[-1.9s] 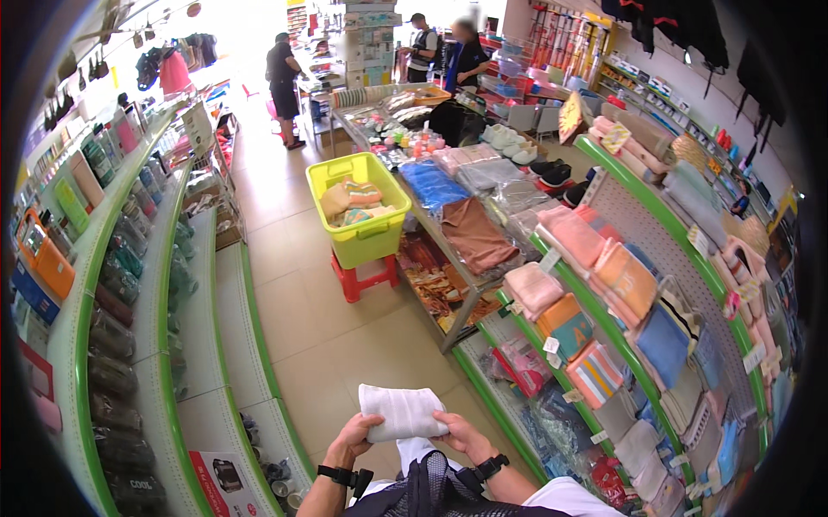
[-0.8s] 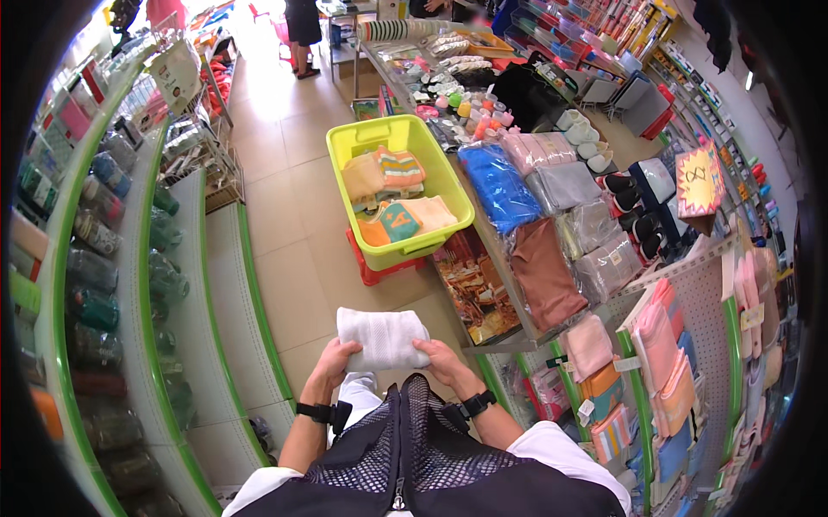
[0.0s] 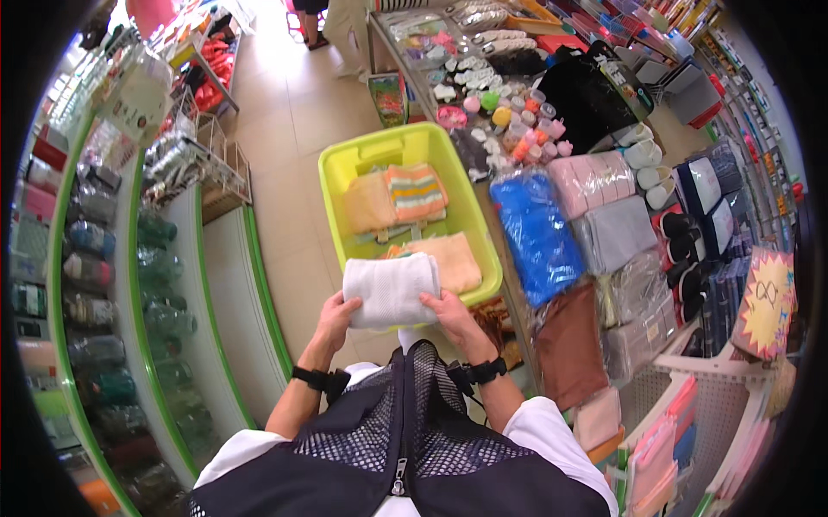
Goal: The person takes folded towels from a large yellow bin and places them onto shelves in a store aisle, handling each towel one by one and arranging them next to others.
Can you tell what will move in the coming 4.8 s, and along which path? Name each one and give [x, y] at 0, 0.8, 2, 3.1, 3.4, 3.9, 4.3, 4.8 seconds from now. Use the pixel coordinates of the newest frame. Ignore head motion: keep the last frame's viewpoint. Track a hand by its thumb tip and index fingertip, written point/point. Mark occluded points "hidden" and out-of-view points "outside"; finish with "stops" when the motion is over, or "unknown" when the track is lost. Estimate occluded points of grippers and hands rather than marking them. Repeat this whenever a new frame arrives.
light grey folded towel: [391, 290] [379, 179] [370, 188] stops
left hand: [362, 296]/[366, 288] [353, 187]/[351, 177] [353, 197]/[354, 199] [358, 197]/[364, 202] [366, 191]/[380, 191] [408, 212]/[413, 216] [426, 302]/[429, 307] [514, 432]/[513, 435]
right hand: [422, 292]/[414, 292] [401, 179]/[403, 171] [387, 181]/[392, 181] [385, 178]/[393, 172] [407, 176]/[413, 171] [460, 235]/[462, 230] [454, 330]/[455, 324] [496, 464]/[497, 458]

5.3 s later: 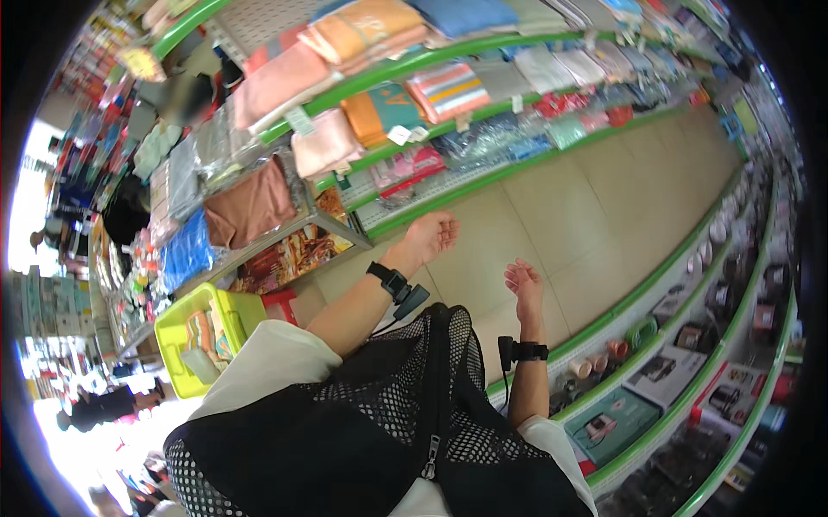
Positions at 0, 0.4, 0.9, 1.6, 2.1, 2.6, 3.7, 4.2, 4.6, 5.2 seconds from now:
cream folded towel: [580, 66] [580, 66] [580, 66] [580, 66] [580, 66] [580, 66] [589, 69] [595, 64] [624, 94] [627, 146]
left hand: [449, 216]/[454, 221] [514, 183]/[517, 189] [570, 155]/[570, 161] [597, 133]/[598, 137] [607, 119]/[607, 122] [608, 91]/[607, 94] [585, 59]/[585, 60] [596, 54]/[594, 53] [634, 92]/[625, 85] [628, 158]/[628, 155]
right hand: [520, 266]/[515, 262] [557, 254]/[554, 252] [589, 215]/[586, 216] [632, 210]/[626, 211] [647, 194]/[641, 194] [660, 176]/[655, 178] [631, 81]/[625, 83] [617, 57]/[609, 64] [635, 83]/[626, 84] [654, 130]/[635, 124]

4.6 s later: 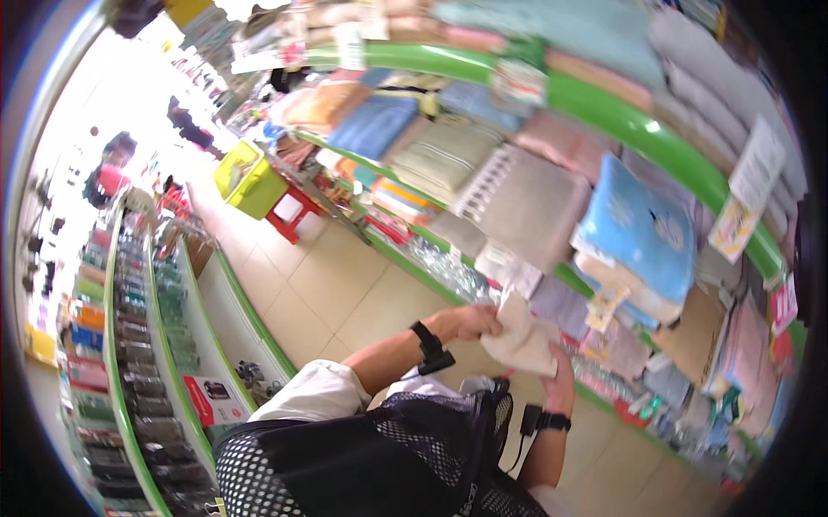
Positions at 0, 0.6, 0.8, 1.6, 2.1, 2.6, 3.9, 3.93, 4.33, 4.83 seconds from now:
cream folded towel: [521, 337] [390, 341] [337, 334] [242, 288] [235, 256] [219, 210] [220, 160] [220, 160] [219, 152] [232, 157]
left hand: [490, 334]/[506, 322] [362, 341]/[375, 345] [315, 342]/[331, 345] [223, 298]/[232, 291] [214, 258]/[221, 256] [198, 210]/[204, 207] [205, 158]/[209, 158] [205, 157]/[210, 157] [206, 151]/[208, 151] [223, 158]/[222, 163]
right hand: [548, 346]/[544, 336] [372, 349]/[377, 324] [310, 340]/[312, 320] [235, 273]/[235, 272] [231, 235]/[233, 239] [218, 196]/[219, 198] [223, 145]/[224, 148] [223, 144]/[225, 148] [221, 141]/[224, 141] [225, 144]/[232, 141]

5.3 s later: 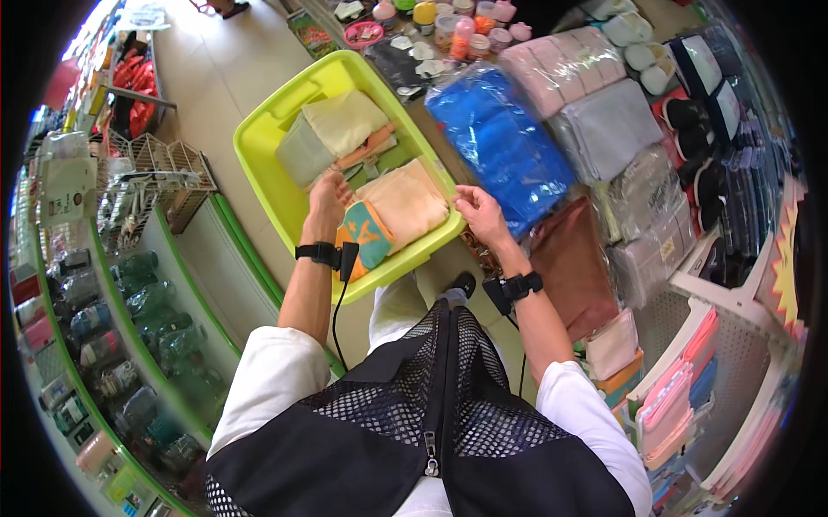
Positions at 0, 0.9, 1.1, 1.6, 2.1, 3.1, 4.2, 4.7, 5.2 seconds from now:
left hand: [338, 172]/[337, 170] [499, 389]/[500, 387] [438, 365]/[437, 367] [419, 360]/[418, 359] [454, 400]/[452, 403] [528, 475]/[525, 474] [570, 489]/[568, 489] [594, 490]/[592, 490] [615, 474]/[613, 470]
right hand: [458, 199]/[458, 188] [510, 407]/[509, 397] [493, 425]/[493, 417] [486, 441]/[484, 435] [468, 467]/[466, 466] [489, 502]/[489, 497] [524, 512]/[523, 507] [545, 505]/[544, 500] [574, 498]/[572, 494]

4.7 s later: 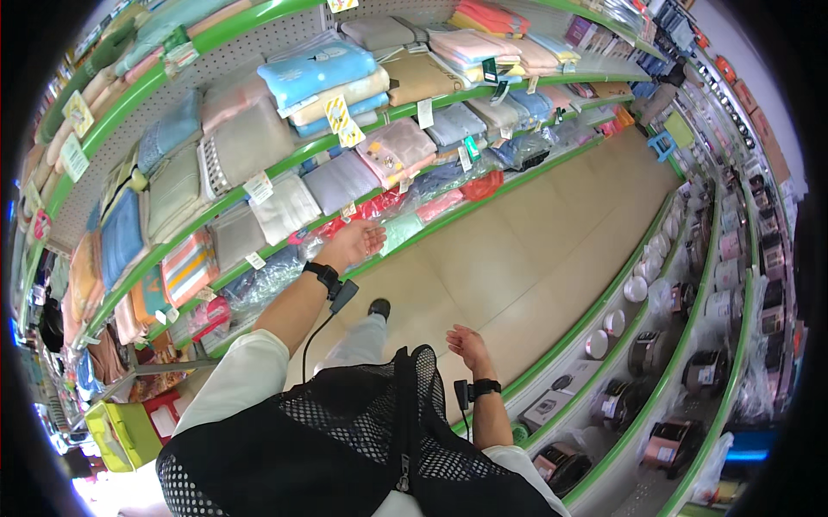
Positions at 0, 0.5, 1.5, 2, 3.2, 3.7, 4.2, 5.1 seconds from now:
white folded towel: [286, 208] [286, 208] [286, 208] [286, 208] [301, 235] [341, 271] [359, 327] [333, 459]
left hand: [377, 227]/[380, 232] [387, 164]/[391, 170] [390, 146]/[391, 149] [379, 160]/[378, 163] [274, 233]/[275, 227] [339, 275]/[336, 268] [370, 359]/[362, 344] [343, 494]/[336, 485]
right hand: [460, 330]/[456, 327] [471, 245]/[467, 248] [453, 165]/[448, 169] [433, 171]/[427, 175] [302, 190]/[296, 201] [353, 232]/[346, 241] [380, 306]/[376, 312] [321, 449]/[325, 450]

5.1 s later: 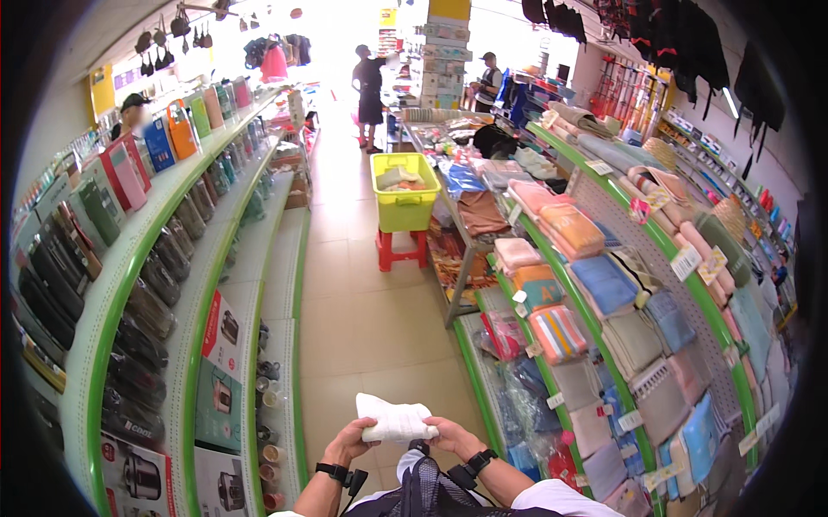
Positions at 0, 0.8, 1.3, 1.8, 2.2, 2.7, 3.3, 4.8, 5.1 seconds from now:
white folded towel: [395, 419] [375, 336] [370, 275] [379, 231] [377, 208] [390, 183] [404, 164] [413, 185] [413, 185]
left hand: [376, 421]/[382, 417] [356, 326]/[362, 328] [352, 260]/[356, 264] [366, 215]/[370, 220] [366, 193]/[370, 196] [382, 162]/[385, 165] [396, 145]/[399, 147] [389, 160]/[387, 163] [385, 160]/[385, 163]
right hand: [424, 420]/[418, 420] [398, 328]/[394, 331] [385, 267]/[382, 271] [396, 221]/[392, 225] [394, 195]/[390, 200] [403, 175]/[400, 178] [415, 155]/[416, 159] [416, 166]/[419, 170] [411, 160]/[411, 164]

